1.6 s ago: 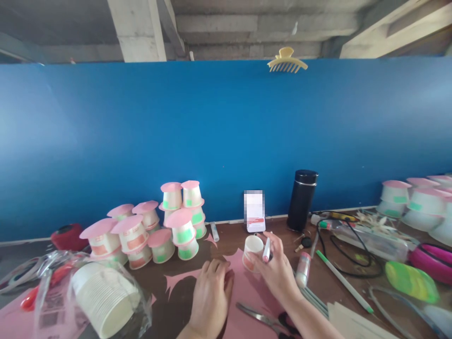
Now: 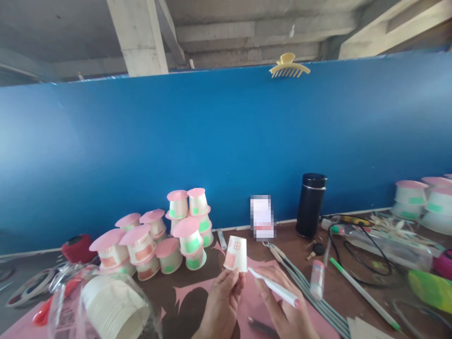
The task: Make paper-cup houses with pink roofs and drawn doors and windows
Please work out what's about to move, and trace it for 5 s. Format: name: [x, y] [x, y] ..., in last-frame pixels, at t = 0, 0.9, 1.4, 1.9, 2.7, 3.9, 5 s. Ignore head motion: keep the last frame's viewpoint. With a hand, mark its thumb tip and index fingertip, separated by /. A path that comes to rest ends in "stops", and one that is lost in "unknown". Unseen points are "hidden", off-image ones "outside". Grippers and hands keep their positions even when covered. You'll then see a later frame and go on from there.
paper cup with red door and windows: [236, 255] [244, 256] stops
left hand: [238, 269]/[236, 271] [243, 272]/[245, 275] [245, 272]/[247, 276] [245, 272]/[248, 276] [244, 272]/[248, 276] [243, 271]/[246, 274] [242, 271]/[244, 273]
right hand: [263, 284]/[252, 268] [257, 285]/[252, 282] [256, 284]/[253, 283] [256, 284]/[252, 282] [257, 286]/[252, 281] stops

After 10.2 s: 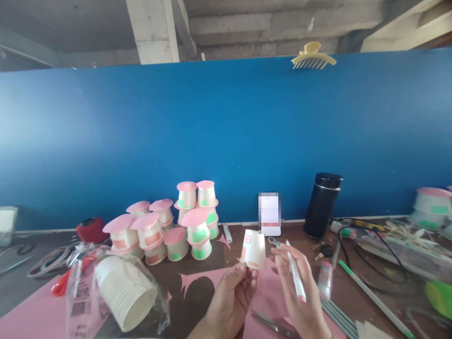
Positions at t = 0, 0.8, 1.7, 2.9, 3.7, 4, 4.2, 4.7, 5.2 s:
paper cup with red door and windows: [254, 250] [263, 258] [250, 252] stops
white marker with pink end: [295, 273] [286, 269] [280, 285] [284, 285] stops
left hand: [245, 266]/[245, 266] [262, 275]/[265, 276] [251, 267]/[256, 270] [248, 266]/[253, 269] stops
right hand: [280, 260]/[281, 247] [270, 258]/[277, 249] [264, 279]/[258, 271] [267, 278]/[262, 271] [266, 278]/[260, 271] [266, 278]/[261, 272] [266, 278]/[261, 272] [266, 276]/[261, 271] [271, 274]/[266, 263]

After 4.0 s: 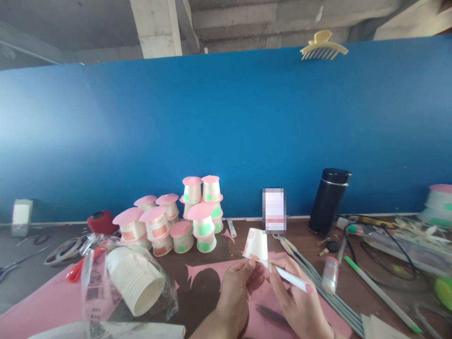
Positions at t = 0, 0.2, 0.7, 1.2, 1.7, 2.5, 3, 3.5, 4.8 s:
paper cup with red door and windows: [256, 245] [256, 245] [257, 246] [254, 245] [254, 244] [279, 250] [270, 254] [272, 258] [272, 258]
white marker with pink end: [289, 277] [289, 277] [289, 275] [292, 276] [296, 266] [308, 258] [293, 259] [296, 277] [295, 271]
left hand: [256, 259]/[258, 262] [255, 258]/[257, 261] [256, 259]/[259, 263] [254, 258]/[257, 261] [259, 258]/[260, 260] [260, 264]/[262, 262] [241, 252]/[244, 247] [242, 264]/[248, 264] [255, 270]/[260, 263]
right hand: [271, 270]/[266, 265] [271, 271]/[266, 265] [271, 269]/[266, 263] [276, 267]/[271, 256] [283, 258]/[281, 246] [289, 246]/[298, 240] [273, 255]/[283, 242] [281, 272]/[274, 250] [274, 271]/[268, 269]

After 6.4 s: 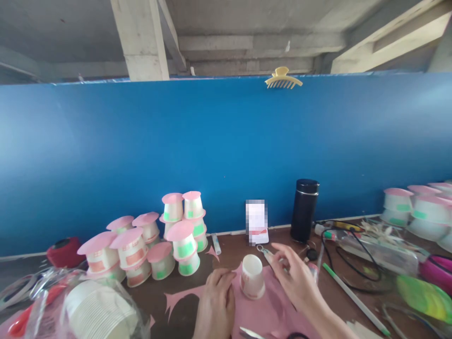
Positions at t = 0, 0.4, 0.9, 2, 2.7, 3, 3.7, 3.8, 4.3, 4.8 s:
paper cup with red door and windows: [252, 276] [252, 276] [258, 265] [218, 263] [219, 265] [220, 266] stops
black-handled scissors: [267, 336] [267, 336] [267, 336] [267, 336] [267, 336] [267, 336] [267, 336] [267, 336] [267, 336] outside
left hand: [228, 287]/[237, 275] [229, 289]/[242, 284] [224, 286]/[235, 272] [218, 272]/[211, 253] [222, 270]/[212, 256] [224, 271]/[213, 256] stops
right hand: [272, 258]/[273, 244] [253, 279]/[257, 249] [269, 252]/[266, 246] [263, 262]/[260, 250] [271, 244]/[267, 241] [298, 214]/[297, 209] [318, 212]/[315, 210] [312, 214]/[309, 209] [264, 254]/[257, 257] [296, 309]/[280, 311]

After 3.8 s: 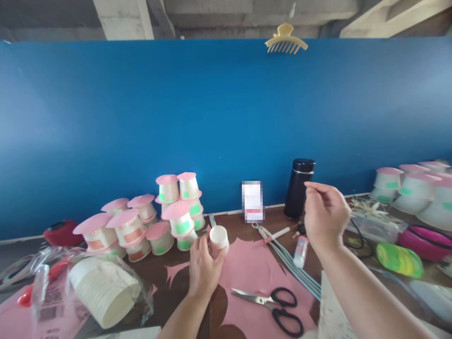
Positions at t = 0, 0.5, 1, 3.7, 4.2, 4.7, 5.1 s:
paper cup with red door and windows: [218, 241] [219, 241] [220, 241] [220, 241] [210, 234] [212, 235] [213, 235]
black-handled scissors: [269, 302] [269, 302] [269, 303] [334, 267] [337, 270] stops
pink paper sheet with cut-out edges: [251, 278] [251, 278] [251, 278] [251, 278] [251, 282] [248, 282] [247, 294]
left hand: [221, 246]/[212, 234] [222, 246]/[212, 233] [222, 248]/[213, 234] [223, 247]/[214, 235] [215, 240]/[200, 229] stops
right hand: [307, 190]/[305, 185] [258, 229]/[252, 231] [286, 273]/[271, 276] [335, 269]/[326, 256] [249, 317]/[239, 304] [253, 302]/[245, 301] [247, 248]/[233, 241]

